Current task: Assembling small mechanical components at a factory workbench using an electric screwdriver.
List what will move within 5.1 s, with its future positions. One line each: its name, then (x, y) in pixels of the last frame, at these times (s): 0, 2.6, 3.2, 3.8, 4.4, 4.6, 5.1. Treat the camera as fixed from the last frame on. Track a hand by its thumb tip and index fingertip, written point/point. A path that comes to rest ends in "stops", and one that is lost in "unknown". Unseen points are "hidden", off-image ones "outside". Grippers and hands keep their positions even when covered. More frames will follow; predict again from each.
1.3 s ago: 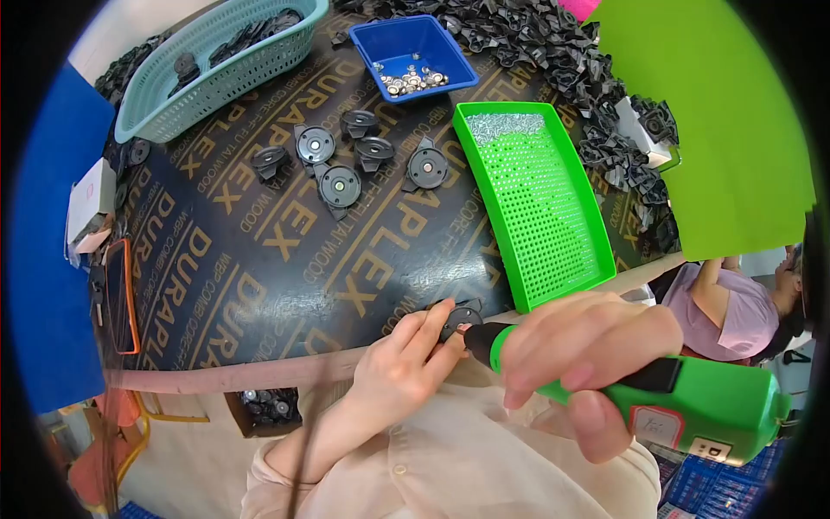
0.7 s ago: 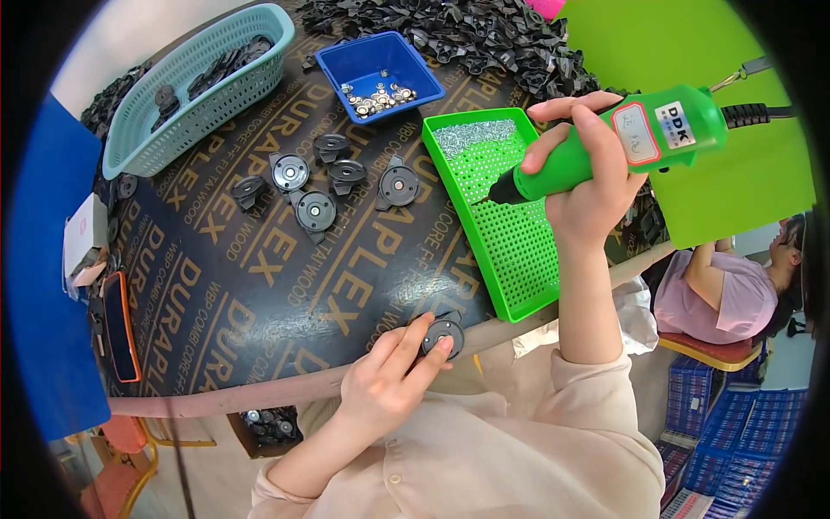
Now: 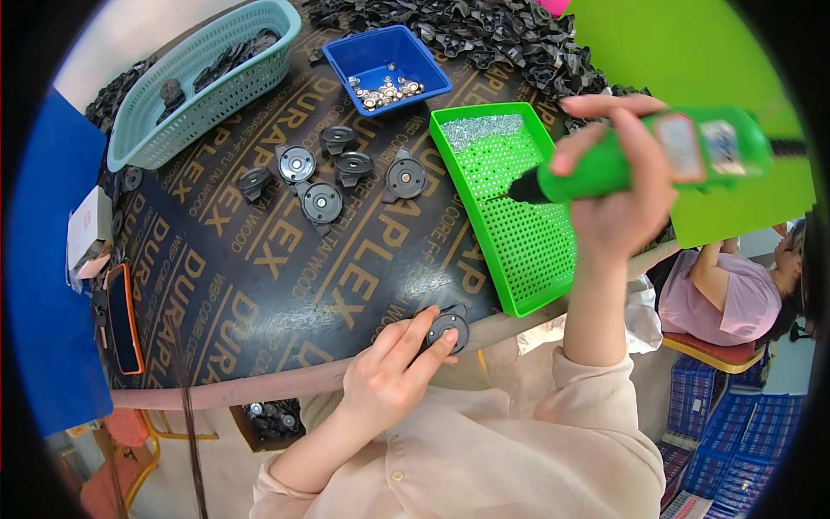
green electric screwdriver: (638, 158) (729, 300) (671, 185) (703, 274) (653, 359) (678, 341) (627, 129)
round black plastic component: (322, 202) (416, 344) (453, 339) stops
left hand: (441, 355)/(448, 332) (386, 329)/(386, 300) (442, 352)/(452, 330) (449, 357)/(458, 333) (452, 353)/(448, 332) stops
right hand: (627, 122)/(615, 96) (736, 270)/(734, 249) (653, 154)/(651, 150) (707, 245)/(711, 210) (579, 365)/(604, 323) (667, 336)/(673, 288) (598, 100)/(594, 92)

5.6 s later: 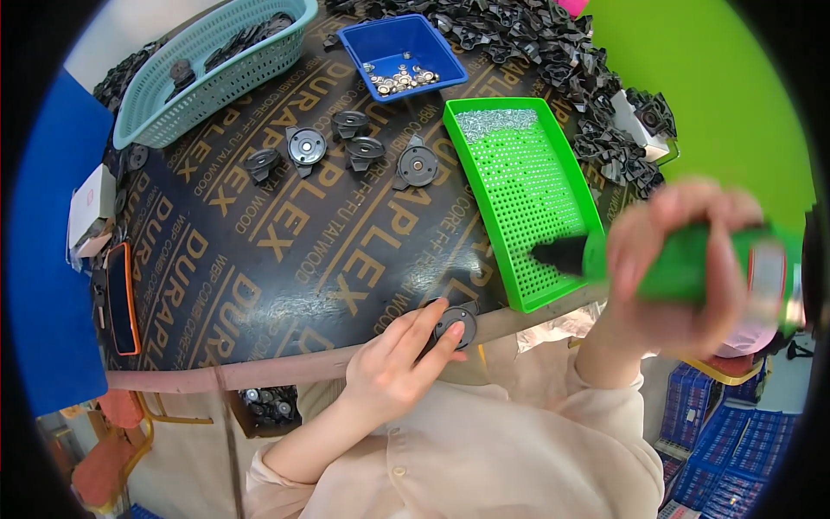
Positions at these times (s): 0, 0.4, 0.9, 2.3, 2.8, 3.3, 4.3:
green electric screwdriver: (681, 266) (630, 364) (705, 240) (651, 382) (632, 404) (622, 364) (680, 290)
round black plastic component: (455, 326) (450, 325) (459, 327) (454, 324) (456, 326) (451, 323) (307, 426)
left hand: (449, 349)/(453, 325) (455, 348)/(447, 326) (453, 349)/(454, 324) (451, 351)/(454, 315) (454, 348)/(453, 317) (451, 346)/(449, 320) (327, 443)/(311, 409)
right hand: (716, 250)/(711, 194) (563, 388)/(597, 330) (703, 203)/(701, 158) (633, 403)/(662, 357) (564, 418)/(598, 376) (577, 388)/(607, 325) (624, 273)/(638, 223)

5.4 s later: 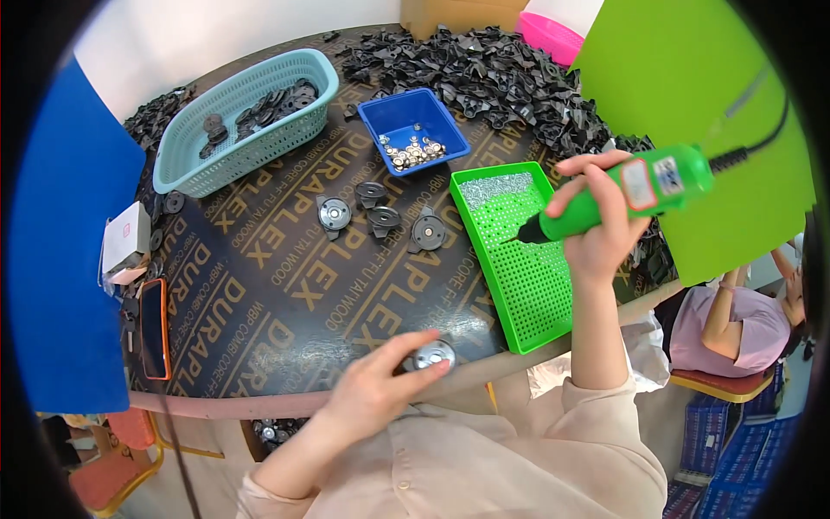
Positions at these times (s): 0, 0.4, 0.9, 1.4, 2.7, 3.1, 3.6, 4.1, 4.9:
green electric screwdriver: (619, 195) (604, 187) (601, 186) (644, 231) (601, 191) (597, 188) (631, 270) (595, 384) (595, 184)
round black plastic component: (432, 357) (451, 359) (459, 360) stops
left hand: (419, 377)/(447, 361) (446, 387)/(460, 367) (462, 392)/(468, 369) (465, 392)/(467, 366) (463, 389)/(464, 365) (462, 390)/(465, 366) (464, 389)/(464, 366) (459, 389)/(462, 367) (464, 390)/(468, 361)
right hand: (599, 171)/(599, 157) (572, 166)/(573, 154) (572, 166)/(572, 156) (643, 204)/(629, 186) (577, 168)/(573, 156) (571, 169)/(566, 160) (652, 253)/(640, 212) (528, 394)/(551, 352) (564, 164)/(559, 151)

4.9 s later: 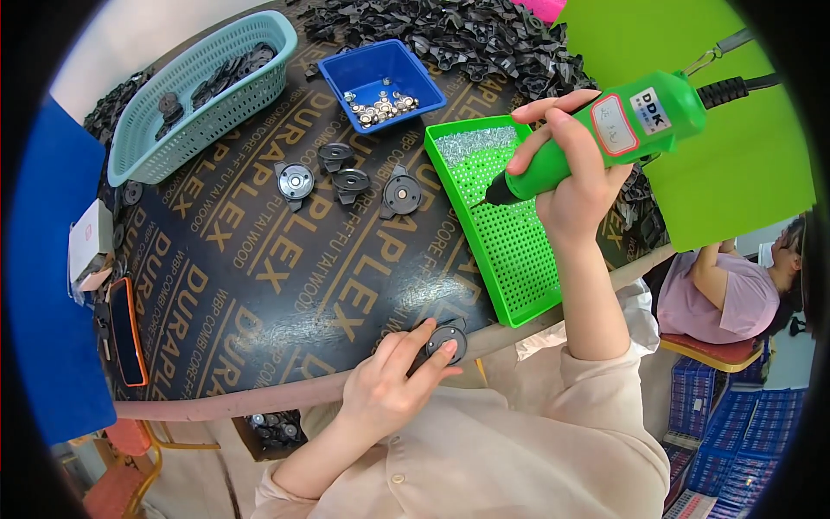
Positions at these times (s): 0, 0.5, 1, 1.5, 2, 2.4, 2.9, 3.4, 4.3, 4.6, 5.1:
green electric screwdriver: (597, 138) (595, 139) (636, 380) (615, 404) (693, 306) (620, 159) (608, 156) (653, 280) (664, 313) (634, 207) (627, 201)
round black plastic component: (296, 182) (296, 182) (296, 182) (296, 182) (296, 182) (291, 185) (419, 341) (441, 341) stops
left hand: (450, 368)/(453, 338) (450, 366)/(451, 337) (450, 367)/(451, 334) (450, 364)/(451, 333) (240, 386)/(209, 348) (297, 195)/(273, 182) (420, 345)/(422, 295) (440, 366)/(446, 338) stops
right hand: (560, 113)/(553, 98) (555, 119)/(549, 104) (602, 403)/(637, 354) (562, 423)/(591, 388) (712, 296)/(718, 251) (588, 131)/(582, 116) (568, 134)/(565, 118) (687, 264)/(681, 211) (664, 304)/(672, 258) (606, 181)/(601, 152) (585, 179)/(582, 155)

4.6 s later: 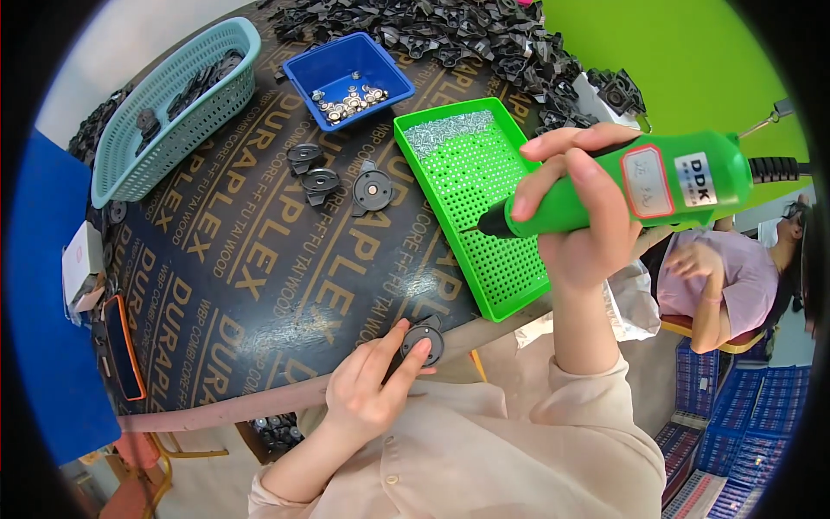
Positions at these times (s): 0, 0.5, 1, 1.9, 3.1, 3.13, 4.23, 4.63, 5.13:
green electric screwdriver: (616, 188) (607, 182) (573, 377) (629, 192) (636, 368) (626, 380) (592, 423) (575, 405) (581, 422)
right hand: (582, 160)/(575, 128) (557, 160)/(552, 133) (552, 410)/(577, 345) (599, 162)/(588, 126) (674, 385)/(697, 326) (649, 413)/(677, 358) (544, 453)/(571, 412) (515, 413)/(538, 359) (487, 428)/(502, 386)

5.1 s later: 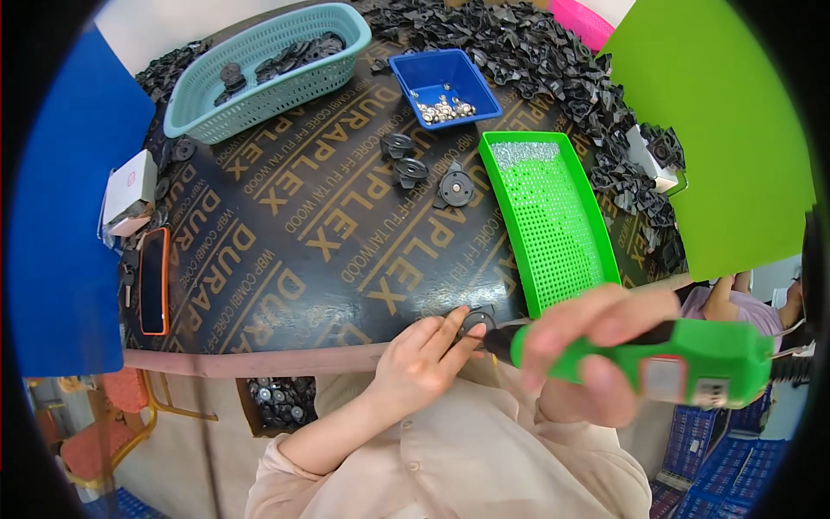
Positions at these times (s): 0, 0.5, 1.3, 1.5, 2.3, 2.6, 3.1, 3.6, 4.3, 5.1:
green electric screwdriver: (638, 357) (687, 350) (691, 229) (677, 210) (660, 183) (682, 304) (645, 328) (685, 255) (647, 193) (635, 333)
round black plastic component: (454, 187) (454, 187) (469, 336) (471, 328) stops
left hand: (471, 347)/(473, 327) (284, 372)/(261, 344) (471, 346)/(471, 323) (471, 332)/(474, 311) (467, 352)/(476, 328) (470, 348)/(479, 326) (470, 349)/(474, 328) stops
right hand: (566, 368)/(588, 324) (694, 349)/(703, 317) (682, 198)/(678, 191) (666, 178)/(662, 172) (640, 157)/(638, 150) (698, 301)/(709, 259) (604, 335)/(625, 296) (694, 231)/(682, 197) (613, 172)/(611, 155) (586, 357)/(609, 303)

